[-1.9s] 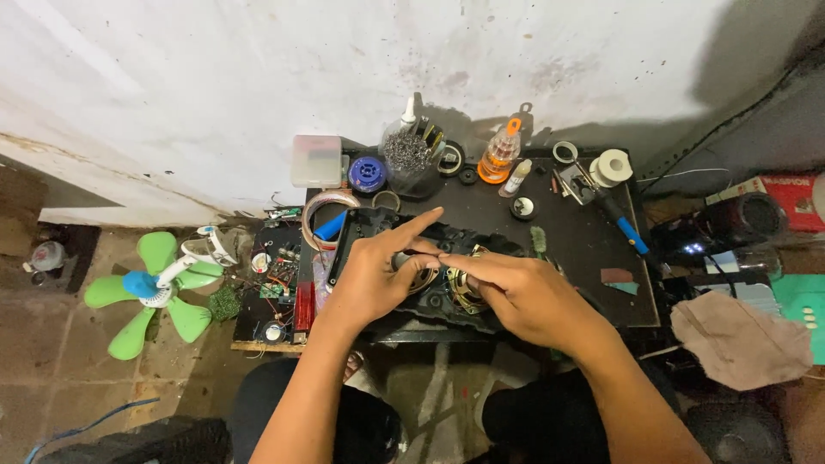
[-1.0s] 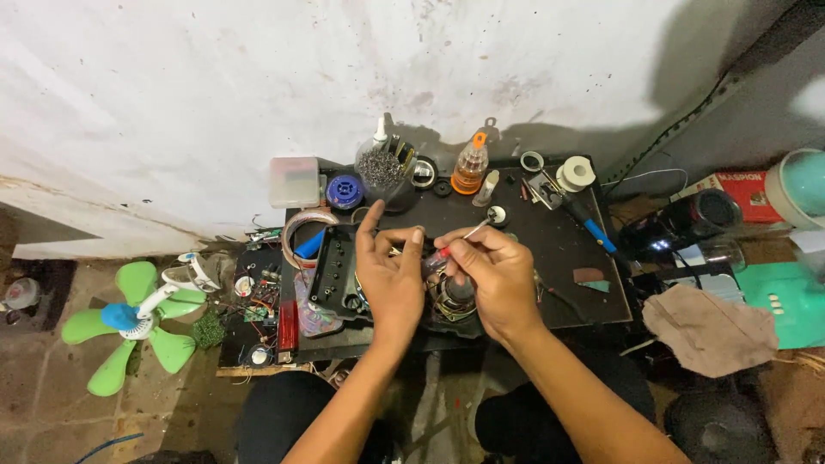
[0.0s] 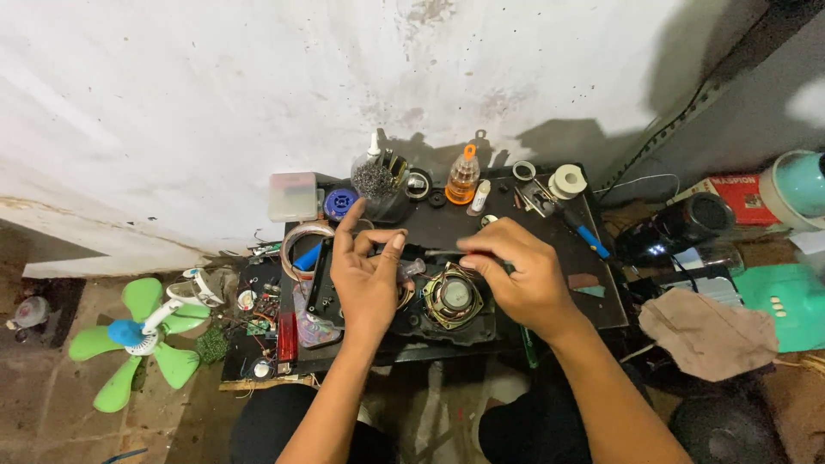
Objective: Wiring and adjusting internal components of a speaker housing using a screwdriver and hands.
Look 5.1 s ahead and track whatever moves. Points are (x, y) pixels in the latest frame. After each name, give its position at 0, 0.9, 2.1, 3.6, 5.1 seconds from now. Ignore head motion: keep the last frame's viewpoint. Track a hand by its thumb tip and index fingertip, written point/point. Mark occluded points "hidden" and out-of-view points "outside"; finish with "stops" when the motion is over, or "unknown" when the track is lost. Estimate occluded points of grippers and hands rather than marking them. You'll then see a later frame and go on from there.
small red-handled screwdriver: (454, 253) (452, 274) (440, 260) (406, 264) hidden
left hand: (395, 238)/(361, 203) (410, 245)/(375, 208) (401, 250)/(380, 208) (359, 255)/(352, 223) (75, 462)/(22, 407)
right hand: (460, 252)/(456, 244) (439, 283)/(437, 262) (455, 272)/(439, 255) (431, 263)/(398, 250) (401, 251)/(403, 267)

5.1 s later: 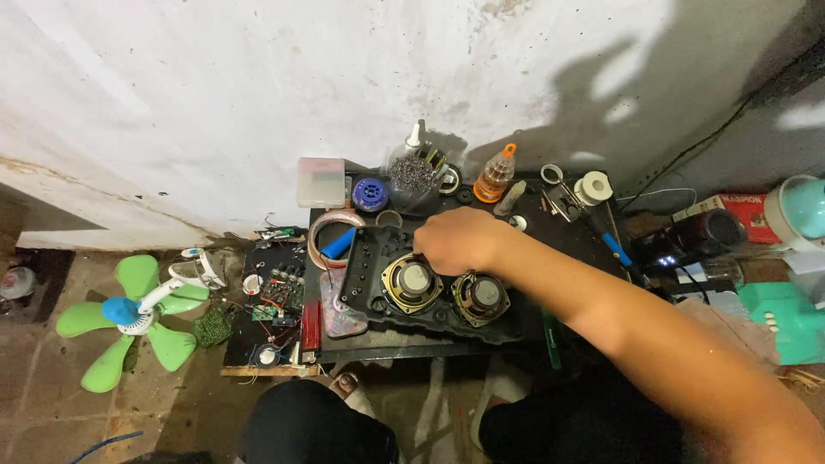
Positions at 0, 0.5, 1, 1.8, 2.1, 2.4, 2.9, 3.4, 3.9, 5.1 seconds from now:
left hand: (206, 452)/(153, 390) (355, 242)/(359, 226) (400, 287)/(391, 249) (416, 315)/(397, 253) (427, 315)/(406, 254) (427, 311)/(409, 256) stops
right hand: (439, 245)/(436, 261) (429, 242)/(439, 263) (433, 244)/(444, 260) (428, 235)/(434, 247) (421, 235)/(426, 243) (426, 242)/(432, 248) (426, 243)/(433, 251) (423, 241)/(428, 247) (420, 236)/(428, 245) (426, 234)/(434, 246)

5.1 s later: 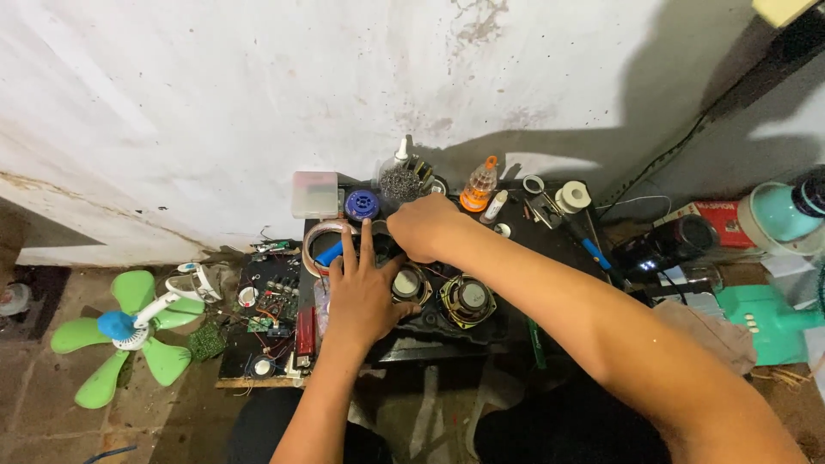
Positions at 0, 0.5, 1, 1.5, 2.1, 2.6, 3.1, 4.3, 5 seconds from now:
small red-handled screwdriver: hidden hidden hidden hidden hidden hidden hidden (537, 219) (511, 221)
left hand: (417, 310)/(403, 257) (418, 310)/(403, 258) (418, 310)/(403, 256) (418, 309)/(402, 256) (417, 310)/(403, 257) (417, 310)/(403, 259) (417, 310)/(403, 257) (423, 298)/(413, 251) (388, 239)/(381, 217)
right hand: (414, 238)/(422, 248) (411, 241)/(418, 247) (405, 240)/(414, 248) (408, 244)/(416, 251) (415, 246)/(420, 250) (417, 245)/(422, 253) (412, 242)/(419, 253) (537, 229)/(532, 224) (496, 233)/(502, 235)

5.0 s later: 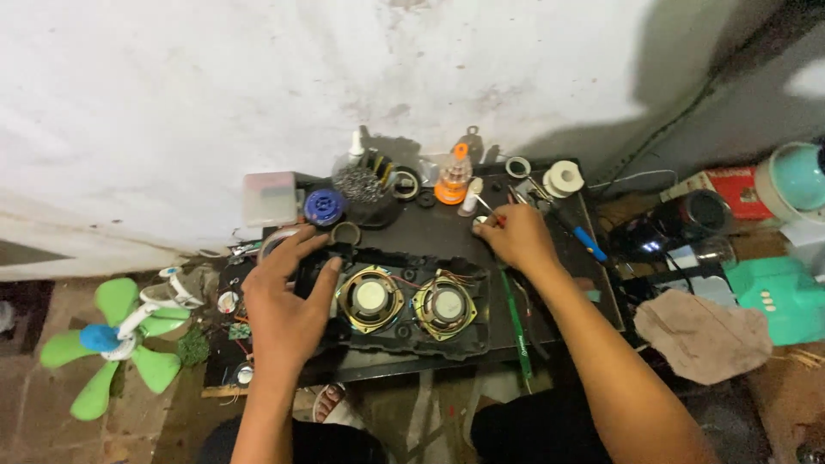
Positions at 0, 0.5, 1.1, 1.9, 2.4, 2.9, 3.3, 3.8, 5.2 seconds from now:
small red-handled screwdriver: (494, 215) (497, 213) (492, 218) (516, 221) (475, 252) (451, 257) (431, 270) (426, 276) (388, 295)
left hand: (337, 262)/(326, 237) (328, 265)/(319, 239) (341, 265)/(332, 240) (340, 266)/(335, 242) (427, 293)/(434, 273) (410, 282)/(416, 279) (375, 268)/(377, 264) (377, 270)/(380, 266) (385, 299)/(381, 285)
right hand: (478, 230)/(485, 231) (487, 231)/(491, 233) (490, 238)/(493, 237) (502, 246)/(504, 236) (438, 278)/(441, 261) (427, 288)/(426, 267) (449, 288)/(431, 268) (444, 289)/(427, 275) (417, 313)/(383, 295)

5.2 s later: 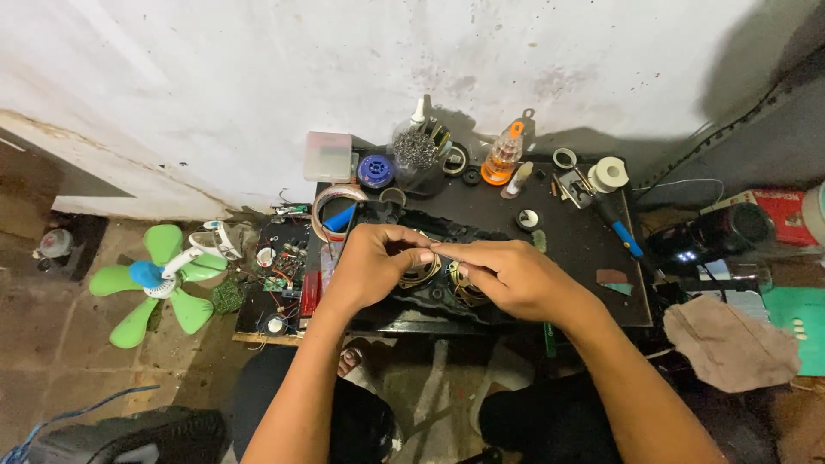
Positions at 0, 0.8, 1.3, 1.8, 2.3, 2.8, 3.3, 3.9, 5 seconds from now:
left hand: (434, 252)/(430, 240) (394, 249)/(399, 230) (393, 269)/(405, 235) (395, 268)/(405, 233) (399, 276)/(409, 236) (400, 274)/(409, 237) (378, 244)/(402, 219) (383, 247)/(404, 222) (386, 249)/(402, 241)
right hand: (465, 266)/(434, 246) (436, 286)/(414, 287) (418, 285)/(408, 290) (426, 284)/(418, 290) (440, 281)/(431, 284) (433, 281)/(426, 284) (423, 285)/(416, 287) (424, 287)/(419, 290) (415, 278)/(417, 284)

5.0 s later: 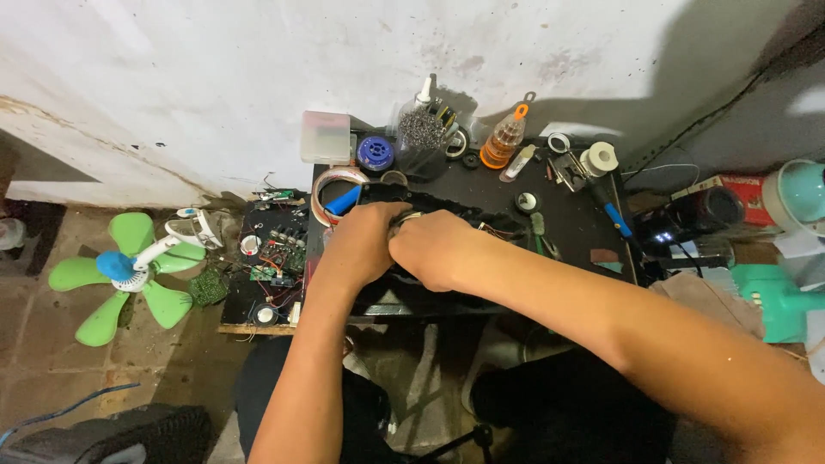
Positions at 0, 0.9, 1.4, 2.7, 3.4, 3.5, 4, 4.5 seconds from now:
left hand: (400, 231)/(414, 223) (391, 252)/(402, 245) (395, 254)/(404, 242) (396, 248)/(404, 239) (380, 213)/(368, 192) (379, 216)/(368, 197) stops
right hand: (427, 260)/(428, 266) (424, 247)/(433, 260) (423, 253)/(430, 261) (421, 252)/(424, 256) (417, 250)/(424, 263) (417, 251)/(423, 263) (415, 249)/(423, 264) (410, 253)/(418, 266)

